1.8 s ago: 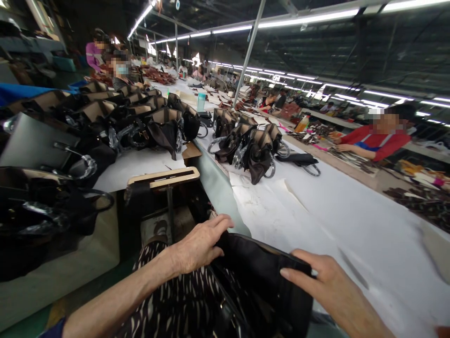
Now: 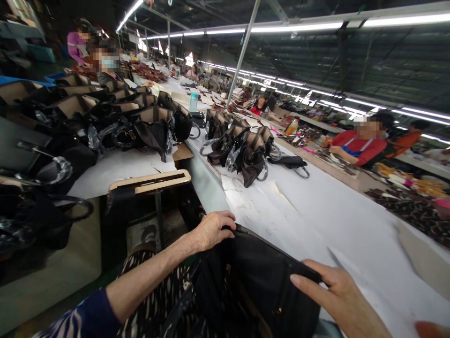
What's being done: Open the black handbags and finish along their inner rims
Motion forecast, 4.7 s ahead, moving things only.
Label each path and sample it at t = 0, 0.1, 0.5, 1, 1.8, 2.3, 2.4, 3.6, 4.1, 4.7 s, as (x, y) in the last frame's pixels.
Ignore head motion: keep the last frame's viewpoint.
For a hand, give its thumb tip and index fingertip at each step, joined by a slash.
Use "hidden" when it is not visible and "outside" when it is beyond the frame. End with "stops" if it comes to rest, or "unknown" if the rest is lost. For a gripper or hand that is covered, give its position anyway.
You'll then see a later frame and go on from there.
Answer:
black handbag with plastic-wrapped handles: (250, 286) (251, 287) (253, 281) (261, 274) (262, 273) (263, 274) (262, 272) (249, 293) (250, 297) (250, 304)
left hand: (233, 236)/(235, 236) (234, 232)/(233, 235) (233, 225)/(230, 228) (238, 221)/(232, 221) (239, 219)/(234, 221) (239, 219)/(243, 219) (239, 218)/(243, 219) (231, 240)/(237, 248) (233, 242)/(239, 250) (229, 245)/(235, 251)
right hand: (293, 275)/(300, 292) (292, 274)/(304, 294) (292, 253)/(299, 264) (291, 248)/(298, 259) (292, 248)/(301, 261) (292, 247)/(296, 257) (292, 245)/(296, 255) (260, 248)/(270, 263) (248, 246)/(262, 262) (237, 246)/(244, 260)

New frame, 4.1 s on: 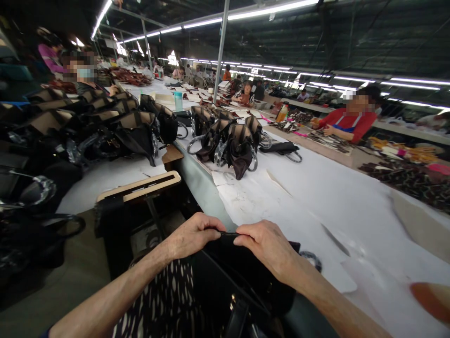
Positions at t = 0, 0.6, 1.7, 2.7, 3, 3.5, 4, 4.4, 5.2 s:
black handbag with plastic-wrapped handles: (239, 286) (239, 293) (241, 297) (223, 281) (217, 279) (223, 285) (221, 267) (203, 261) (219, 302)
left hand: (220, 236)/(227, 242) (217, 240)/(224, 244) (220, 242)/(224, 233) (212, 236)/(210, 205) (217, 233)/(229, 232) (223, 228)/(229, 234) (198, 276)/(200, 232) (167, 240)/(182, 228) (181, 265)/(195, 261)
right hand: (237, 237)/(251, 251) (225, 239)/(233, 251) (232, 257)/(227, 237) (226, 218)/(230, 225) (239, 228)/(248, 233) (233, 234)/(231, 227) (229, 216)/(221, 215) (226, 218)/(227, 220) (245, 263)/(253, 269)

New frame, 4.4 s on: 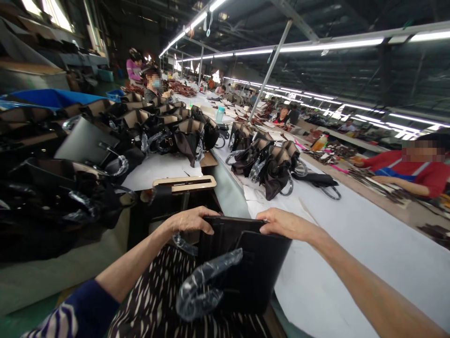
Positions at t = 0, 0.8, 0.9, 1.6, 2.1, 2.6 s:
black handbag with plastic-wrapped handles: (240, 266) (253, 310) (253, 311) (255, 317) (256, 316) (257, 311)
left hand: (213, 235)/(223, 229) (224, 261)/(231, 263) (226, 261)/(231, 263) (229, 256)/(234, 267) (228, 254)/(243, 263) (230, 254)/(242, 264)
right hand: (265, 233)/(265, 235) (280, 284)/(287, 294) (280, 284)/(290, 295) (282, 288)/(294, 303) (277, 287)/(289, 298) (271, 278)/(279, 290)

